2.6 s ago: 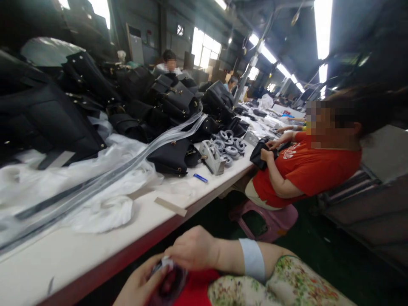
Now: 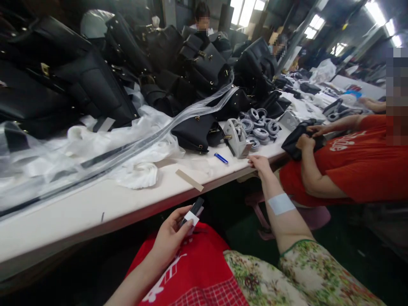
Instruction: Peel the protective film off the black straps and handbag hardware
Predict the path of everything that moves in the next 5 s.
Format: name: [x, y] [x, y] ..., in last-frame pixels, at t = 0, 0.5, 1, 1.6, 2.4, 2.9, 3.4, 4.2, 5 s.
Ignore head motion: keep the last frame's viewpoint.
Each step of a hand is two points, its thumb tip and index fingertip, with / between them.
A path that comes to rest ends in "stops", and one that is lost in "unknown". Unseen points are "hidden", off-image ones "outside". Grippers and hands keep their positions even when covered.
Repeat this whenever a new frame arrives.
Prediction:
coiled black strap with white band: [191, 217] [183, 211] [182, 213] [178, 211] [177, 215] [169, 215] [182, 220] [181, 217] [183, 232]
left hand: [194, 220]/[192, 209] [188, 215]/[185, 203] [184, 218]/[185, 204] [178, 217]/[182, 214] [185, 224]/[188, 223] [184, 223]/[186, 217] [182, 222]/[187, 212] [180, 224]/[186, 221] [185, 230]/[185, 221]
right hand: [246, 154]/[247, 158] [189, 211]/[188, 218] [186, 213]/[186, 221] [194, 216]/[193, 221] [191, 221]/[192, 231] unknown

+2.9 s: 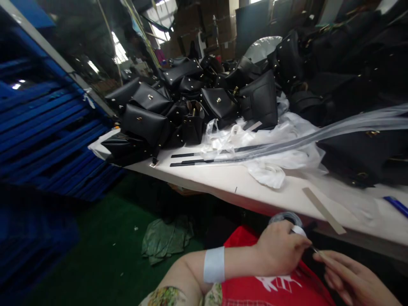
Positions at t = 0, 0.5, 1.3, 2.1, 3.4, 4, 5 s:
coiled black strap with white band: [290, 226] [311, 246] [309, 241] [311, 260] [312, 263] [302, 252] [303, 238]
left hand: [313, 252]/[312, 247] [308, 248]/[319, 243] [305, 248]/[314, 252] [314, 261]/[312, 250] [318, 269]/[319, 267] [306, 242]/[306, 244] [300, 236]/[303, 233]

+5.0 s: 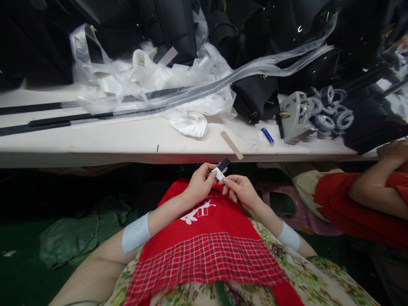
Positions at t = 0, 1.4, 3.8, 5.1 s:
black strap in clear plastic sleeve: [188, 97] [188, 97] [208, 90] [229, 143]
left hand: [216, 172]/[218, 169] [220, 173]/[219, 165] [155, 114]/[154, 105] unknown
right hand: [223, 179]/[220, 185] [222, 176]/[220, 172] unknown

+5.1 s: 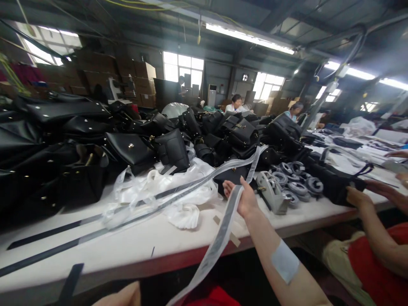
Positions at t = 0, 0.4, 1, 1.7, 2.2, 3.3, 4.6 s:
black strap in clear plastic sleeve: [224, 228] [290, 236] [276, 275] [255, 279] [246, 281] [242, 249] [234, 255]

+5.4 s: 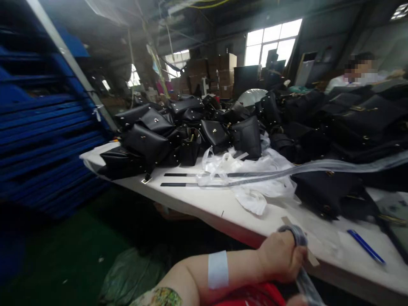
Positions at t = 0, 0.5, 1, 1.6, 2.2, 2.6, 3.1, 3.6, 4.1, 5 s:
black strap in clear plastic sleeve: [296, 242] [320, 272] [320, 277] [278, 216] [296, 285] [297, 252] [291, 282] [289, 291] outside outside
left hand: [318, 259]/[311, 262] [323, 257]/[323, 289] [327, 289]/[304, 296] [271, 193]/[289, 206] [305, 282]/[277, 285] [291, 225]/[308, 254] [306, 268]/[305, 267] [293, 267]/[294, 269] [283, 283]/[289, 289] [283, 285]/[291, 292]

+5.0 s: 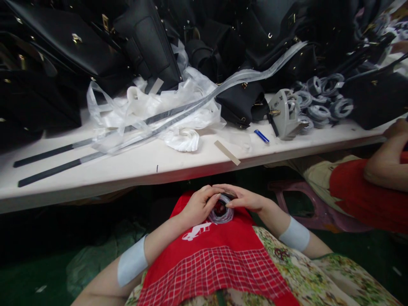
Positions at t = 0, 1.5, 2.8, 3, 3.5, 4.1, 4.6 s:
black strap in clear plastic sleeve: [221, 209] [218, 208] [221, 213] [220, 211] [215, 208] [211, 203] [213, 191]
white paper strip: hidden hidden [222, 193] [237, 191] [231, 191] [232, 188] [233, 181]
left hand: [219, 196]/[225, 194] [214, 193]/[220, 192] [220, 195]/[218, 203] [219, 194]/[218, 202] [215, 190]/[214, 198] [212, 184]/[215, 188] [218, 187]/[215, 187]
right hand: [228, 207]/[213, 187] [231, 209]/[234, 211] [220, 196]/[222, 199] [241, 176]/[232, 185] [225, 195]/[222, 193] [222, 188]/[225, 188] [225, 181]/[229, 186]

